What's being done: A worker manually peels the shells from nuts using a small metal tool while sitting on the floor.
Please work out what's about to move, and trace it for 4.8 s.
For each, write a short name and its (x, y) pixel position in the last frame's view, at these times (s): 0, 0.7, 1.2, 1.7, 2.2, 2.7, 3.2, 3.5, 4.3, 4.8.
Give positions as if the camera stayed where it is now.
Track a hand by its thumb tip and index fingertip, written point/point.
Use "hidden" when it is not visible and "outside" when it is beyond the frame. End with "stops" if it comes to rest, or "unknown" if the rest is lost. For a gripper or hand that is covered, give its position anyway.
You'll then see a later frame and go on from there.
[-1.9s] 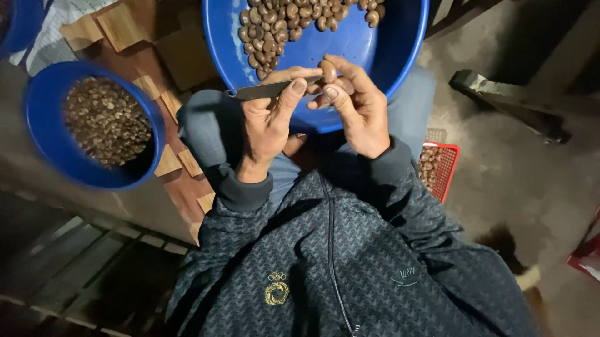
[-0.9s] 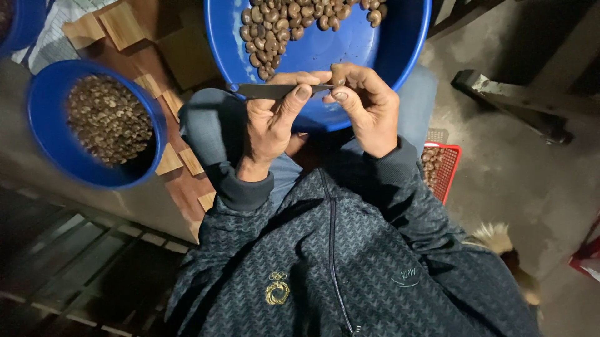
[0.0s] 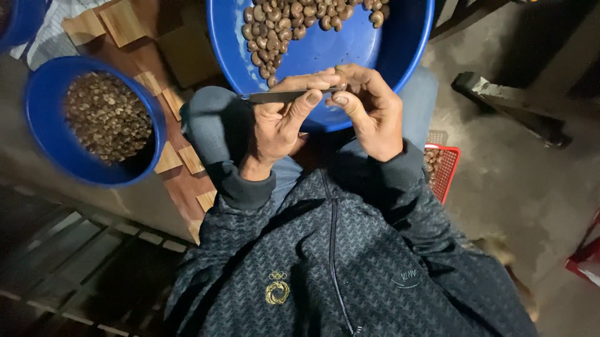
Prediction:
right hand: (334, 92)/(336, 69) (329, 100)/(340, 69) (333, 102)/(339, 72) (328, 105)/(339, 73) (327, 106)/(336, 75) (327, 107)/(335, 76) (333, 105)/(337, 73) (337, 106)/(335, 75) (347, 99)/(337, 71) (349, 95)/(340, 66)

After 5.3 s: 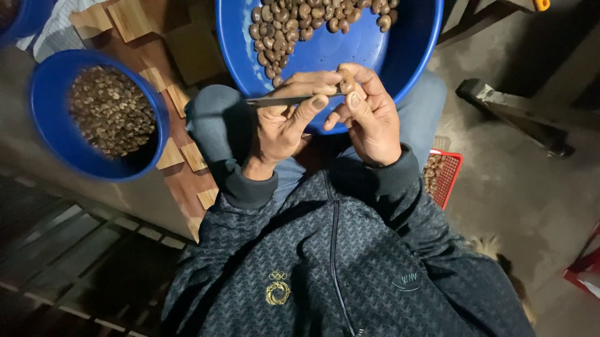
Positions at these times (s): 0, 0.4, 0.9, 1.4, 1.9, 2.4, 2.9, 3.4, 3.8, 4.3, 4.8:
small flat metal knife: (294, 99) (293, 94) (292, 93) (290, 89) (287, 86) (293, 96) (292, 93) (292, 92) (286, 86) (292, 90) (293, 87)
left hand: (323, 97)/(330, 88) (323, 98)/(329, 87) (322, 97)/(328, 89) (319, 91)/(325, 78) (314, 85)/(323, 76) (328, 91)/(331, 83) (322, 90)/(330, 82) (321, 89)/(329, 81) (316, 86)/(324, 78) (322, 89)/(328, 81) (320, 91)/(326, 77)
right hand: (353, 94)/(346, 66) (349, 95)/(343, 67) (345, 99)/(344, 67) (343, 103)/(342, 70) (337, 103)/(339, 72) (335, 100)/(339, 78) (335, 96)/(343, 72) (333, 95)/(341, 73) (332, 96)/(341, 78) (340, 90)/(343, 70) (343, 98)/(351, 72)

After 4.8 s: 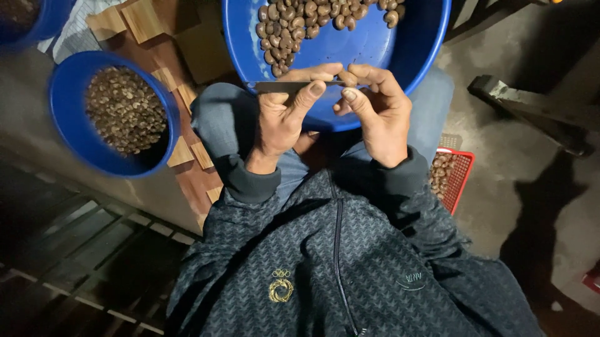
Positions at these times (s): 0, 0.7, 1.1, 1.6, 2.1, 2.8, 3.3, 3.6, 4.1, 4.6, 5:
brown cashew nut: (348, 79) (347, 82) (347, 84) (345, 85) (340, 86) (342, 84) (343, 80) (346, 78) (346, 77) (346, 88) (390, 82)
left hand: (322, 89)/(327, 75) (327, 97)/(333, 85) (327, 92)/(335, 85) (320, 84)/(327, 76) (317, 82)/(326, 75) (326, 86)/(331, 74) (326, 91)/(329, 76) (328, 91)/(332, 78) (331, 96)/(336, 83) (330, 94)/(334, 81) (312, 80)/(321, 71)
right hand: (346, 96)/(353, 70) (341, 99)/(353, 77) (342, 96)/(350, 72) (346, 94)/(350, 69) (337, 98)/(344, 76) (340, 94)/(345, 76) (340, 96)/(347, 73) (342, 95)/(349, 68) (341, 95)/(348, 69) (341, 98)/(348, 73) (381, 91)/(388, 72)

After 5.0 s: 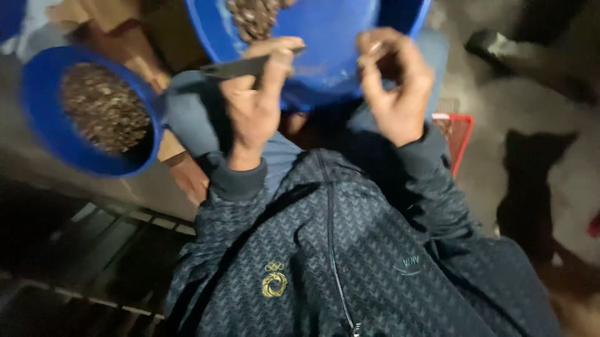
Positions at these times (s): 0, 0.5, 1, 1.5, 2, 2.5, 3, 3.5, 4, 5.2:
small flat metal knife: (253, 65) (244, 65) (238, 58) (263, 54) (273, 57) (281, 60) (279, 59) (268, 58) (277, 64) (275, 65)
brown cashew nut: (373, 51) (455, 148) hidden hidden hidden hidden hidden hidden hidden hidden
left hand: (284, 58)/(292, 47) (271, 55)/(282, 41) (256, 51)/(272, 36) (289, 46)/(300, 32) (287, 44)/(302, 36) (298, 55)/(308, 46) (297, 60)/(306, 44) (290, 57)/(296, 45) (298, 64)/(308, 50) (295, 61)/(305, 52)
right hand: (364, 63)/(370, 40) (456, 148)/(461, 141) (394, 42)/(393, 25) (283, 71)/(277, 55) (283, 85)/(294, 73) (340, 56)/(330, 45) (326, 68)/(326, 27) (321, 77)/(321, 30) (330, 73)/(323, 39) (331, 66)/(326, 44)

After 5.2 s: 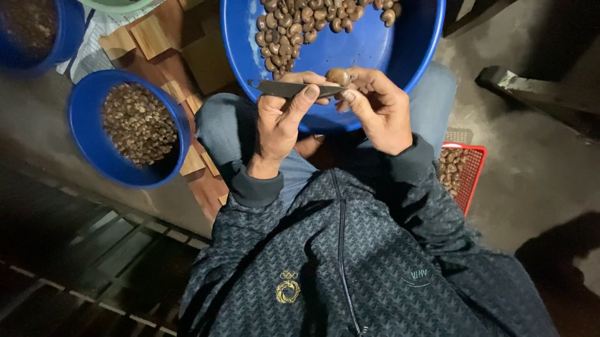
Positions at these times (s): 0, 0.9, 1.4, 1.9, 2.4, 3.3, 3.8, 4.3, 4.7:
brown cashew nut: (338, 77) (342, 90) (348, 77) (344, 79) (340, 84) (346, 76) (341, 83) stops
left hand: (314, 87)/(322, 80) (310, 79)/(328, 80) (317, 85)/(328, 76) (325, 96)/(333, 84) (316, 85)/(325, 74) (319, 88)/(326, 75) (319, 93)/(325, 76) (320, 91)/(324, 72) (327, 92)/(327, 74)
right hand: (344, 92)/(342, 73) (338, 102)/(340, 78) (346, 91)/(349, 68) (339, 95)/(345, 68) (335, 94)/(339, 72) (354, 84)/(347, 71) (350, 94)/(345, 77) stops

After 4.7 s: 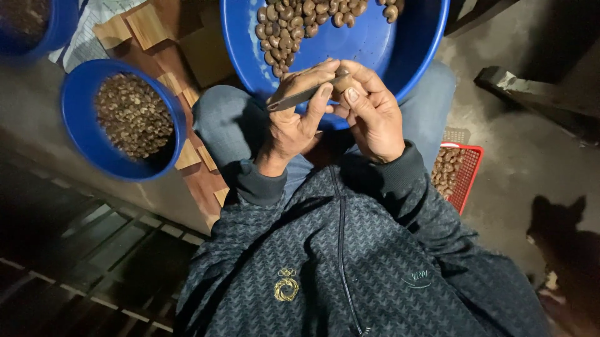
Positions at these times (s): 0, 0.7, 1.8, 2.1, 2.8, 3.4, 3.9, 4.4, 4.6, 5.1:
right hand: (350, 94)/(344, 65) (349, 95)/(345, 67) (355, 93)/(346, 66) (357, 91)/(345, 67) (349, 98)/(343, 70) (351, 95)/(353, 72) (349, 96)/(354, 74) (348, 95)/(353, 74) (344, 98)/(346, 75) (345, 96)/(344, 79)

